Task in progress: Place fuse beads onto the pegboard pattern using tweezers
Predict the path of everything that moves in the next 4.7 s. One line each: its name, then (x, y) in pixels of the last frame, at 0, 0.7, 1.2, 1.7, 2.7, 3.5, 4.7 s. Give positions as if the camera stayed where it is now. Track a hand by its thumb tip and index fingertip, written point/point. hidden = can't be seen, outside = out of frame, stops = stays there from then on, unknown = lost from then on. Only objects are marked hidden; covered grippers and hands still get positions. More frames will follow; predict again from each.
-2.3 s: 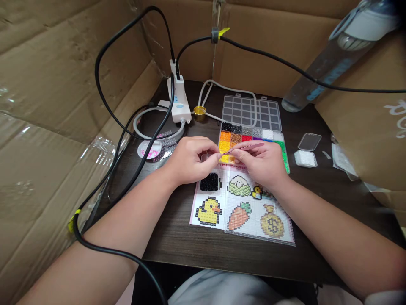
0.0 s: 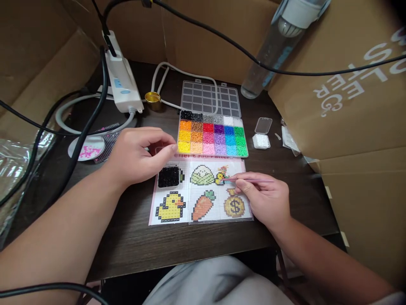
pink tweezers: (250, 180) (221, 156) (200, 138) (202, 139) (201, 139) hidden (249, 177)

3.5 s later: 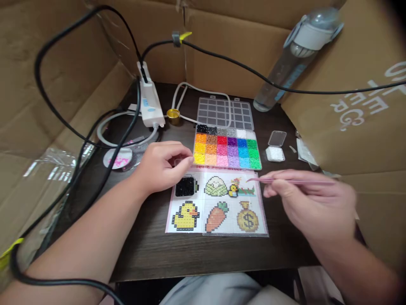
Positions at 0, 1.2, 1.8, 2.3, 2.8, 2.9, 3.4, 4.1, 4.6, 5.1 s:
pink tweezers: hidden (264, 190) (220, 149) (222, 152) (222, 152) (222, 152) (270, 130) (260, 191) (260, 191) (240, 172)

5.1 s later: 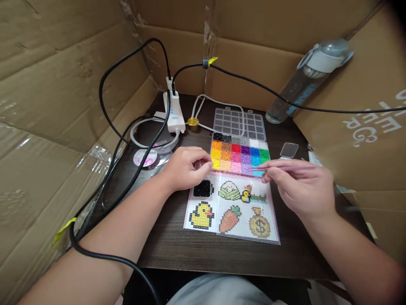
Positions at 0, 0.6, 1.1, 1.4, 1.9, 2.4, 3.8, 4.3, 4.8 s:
pink tweezers: (255, 177) (236, 157) (235, 157) (235, 157) (235, 157) (236, 157) (236, 156) (309, 139) hidden

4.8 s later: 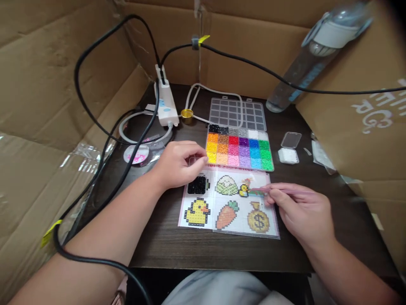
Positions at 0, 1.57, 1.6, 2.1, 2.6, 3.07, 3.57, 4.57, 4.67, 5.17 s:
pink tweezers: hidden (284, 158) (279, 153) (233, 148) (232, 150) (232, 150) (300, 160) (276, 189) stops

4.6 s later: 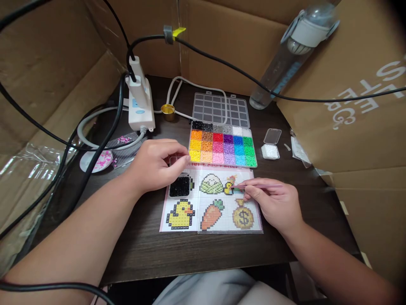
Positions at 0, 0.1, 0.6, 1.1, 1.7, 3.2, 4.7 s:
pink tweezers: (258, 186) (258, 187) (259, 186) (240, 147) (215, 149) (265, 190) (231, 149)
right hand: (245, 186)/(241, 186) (246, 186)/(241, 186) (246, 186)/(241, 186) (224, 151)/(222, 150) (203, 151)/(203, 152) (251, 189)/(246, 190) (219, 151)/(217, 152)

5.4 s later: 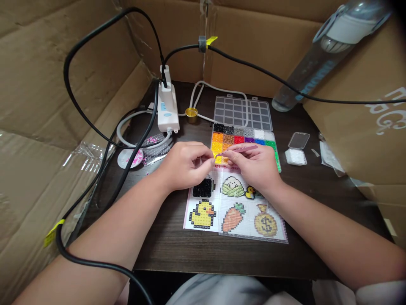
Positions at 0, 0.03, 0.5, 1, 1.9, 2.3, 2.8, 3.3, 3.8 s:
pink tweezers: (237, 151) (237, 151) (237, 151) (253, 165) (286, 194) (285, 195) (306, 175) (237, 151) (236, 150)

